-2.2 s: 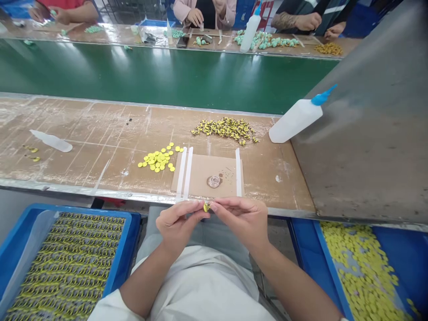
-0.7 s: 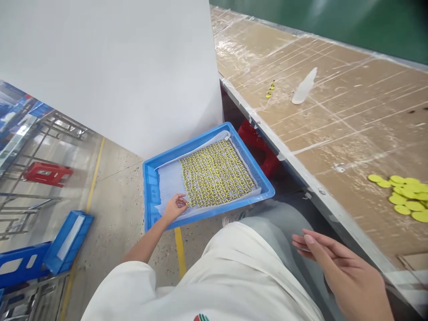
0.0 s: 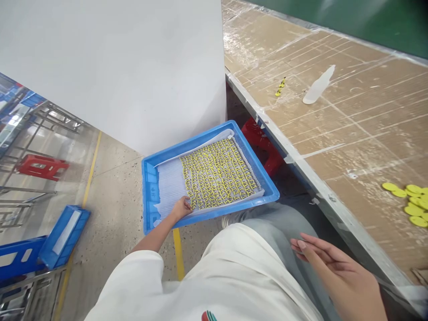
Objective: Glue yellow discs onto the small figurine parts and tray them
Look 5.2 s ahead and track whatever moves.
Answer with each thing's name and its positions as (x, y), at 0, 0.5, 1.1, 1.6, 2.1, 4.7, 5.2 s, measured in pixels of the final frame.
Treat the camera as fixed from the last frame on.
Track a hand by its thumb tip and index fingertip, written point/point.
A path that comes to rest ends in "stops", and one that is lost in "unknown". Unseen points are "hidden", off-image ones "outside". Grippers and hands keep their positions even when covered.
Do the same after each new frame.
left hand: (192, 204)/(191, 202) (193, 204)/(189, 200) (301, 208)/(302, 198) outside (427, 218)/outside unknown

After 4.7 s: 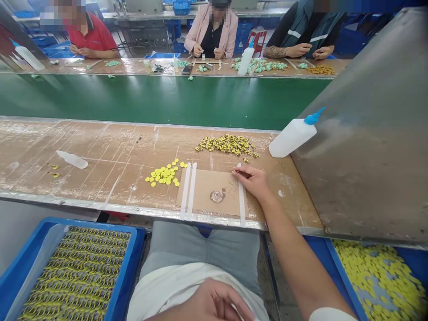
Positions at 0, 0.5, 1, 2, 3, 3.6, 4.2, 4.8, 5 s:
yellow disc: hidden (199, 233) (192, 192) (190, 192) (203, 215) (202, 216) (202, 216) (187, 237) (168, 250)
small yellow and brown figurine: hidden (224, 182) (218, 190) (217, 193) (207, 213) (205, 214) (206, 217) (190, 236) (172, 250)
right hand: (234, 173)/(233, 170) (228, 181)/(228, 177) (222, 191)/(218, 188) (223, 193)/(217, 190) (215, 215)/(215, 210) (213, 216)/(211, 213) (212, 218)/(212, 215) (195, 237)/(194, 232) (176, 250)/(178, 243)

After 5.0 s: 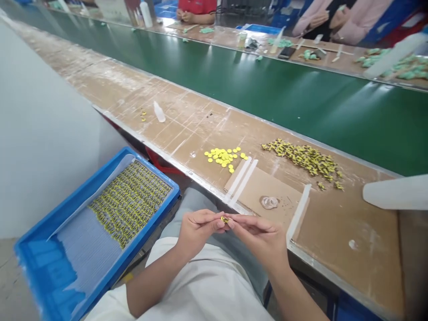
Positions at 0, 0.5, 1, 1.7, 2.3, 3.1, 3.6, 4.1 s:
yellow disc: (223, 218) (193, 240) (183, 255) (181, 254) (182, 234) (171, 233) (98, 247) hidden
small yellow and brown figurine: (226, 220) (196, 239) (187, 254) (185, 253) (185, 234) (174, 233) (101, 245) hidden
left hand: (225, 221)/(226, 214) (196, 243)/(194, 234) (184, 261)/(180, 247) (184, 257)/(182, 246) (181, 246)/(172, 227) (173, 245)/(164, 230) (102, 247)/(101, 242) (122, 262)/(118, 250)
right hand: (232, 222)/(232, 218) (199, 240)/(201, 235) (189, 256)/(194, 251) (189, 253)/(192, 248) (188, 234)/(192, 230) (175, 233)/(182, 229) (128, 235)/(130, 236) (121, 259)/(132, 254)

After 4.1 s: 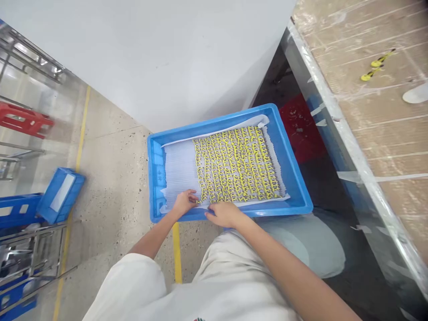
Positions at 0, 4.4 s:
left hand: (197, 206)/(197, 194) outside

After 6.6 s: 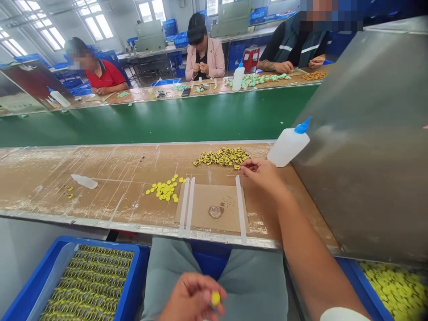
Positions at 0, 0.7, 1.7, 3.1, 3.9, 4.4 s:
yellow disc: (215, 298) (182, 222) (190, 201) (190, 202) (194, 221) (191, 221)
small yellow and brown figurine: hidden hidden (218, 203) (212, 206) (194, 218) (192, 221)
left hand: (207, 285)/(210, 279) (181, 226)/(180, 217) (191, 205)/(189, 198) (190, 204)/(189, 198) (194, 225)/(192, 216) (192, 225)/(190, 217)
right hand: (240, 169)/(241, 168) (230, 181)/(229, 179) (221, 201)/(222, 197) (216, 205)/(213, 204) (200, 218)/(200, 215) (198, 220)/(198, 216)

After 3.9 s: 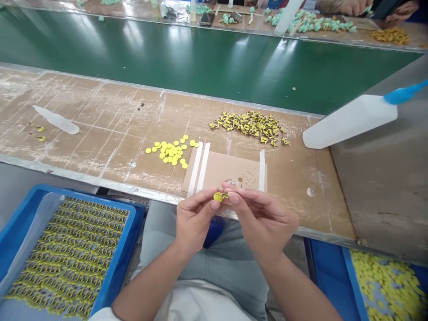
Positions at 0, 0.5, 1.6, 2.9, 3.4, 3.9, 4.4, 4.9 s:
yellow disc: (218, 196) (214, 197) (215, 199) (222, 215) (221, 210) (222, 210) (221, 208) (217, 203)
small yellow and brown figurine: (225, 195) (220, 197) (219, 199) (227, 215) (224, 211) (225, 210) (225, 207) (221, 204)
left hand: (219, 202)/(215, 189) (216, 202)/(212, 190) (217, 207)/(213, 194) (228, 223)/(225, 207) (220, 217)/(222, 202) (222, 217)/(221, 200) (219, 216)/(224, 199) (216, 212)/(214, 194)
right hand: (232, 196)/(236, 192) (228, 198)/(232, 194) (225, 200)/(230, 198) (226, 220)/(231, 214) (227, 213)/(228, 210) (230, 212)/(232, 209) (227, 210)/(229, 207) (224, 207)/(229, 204)

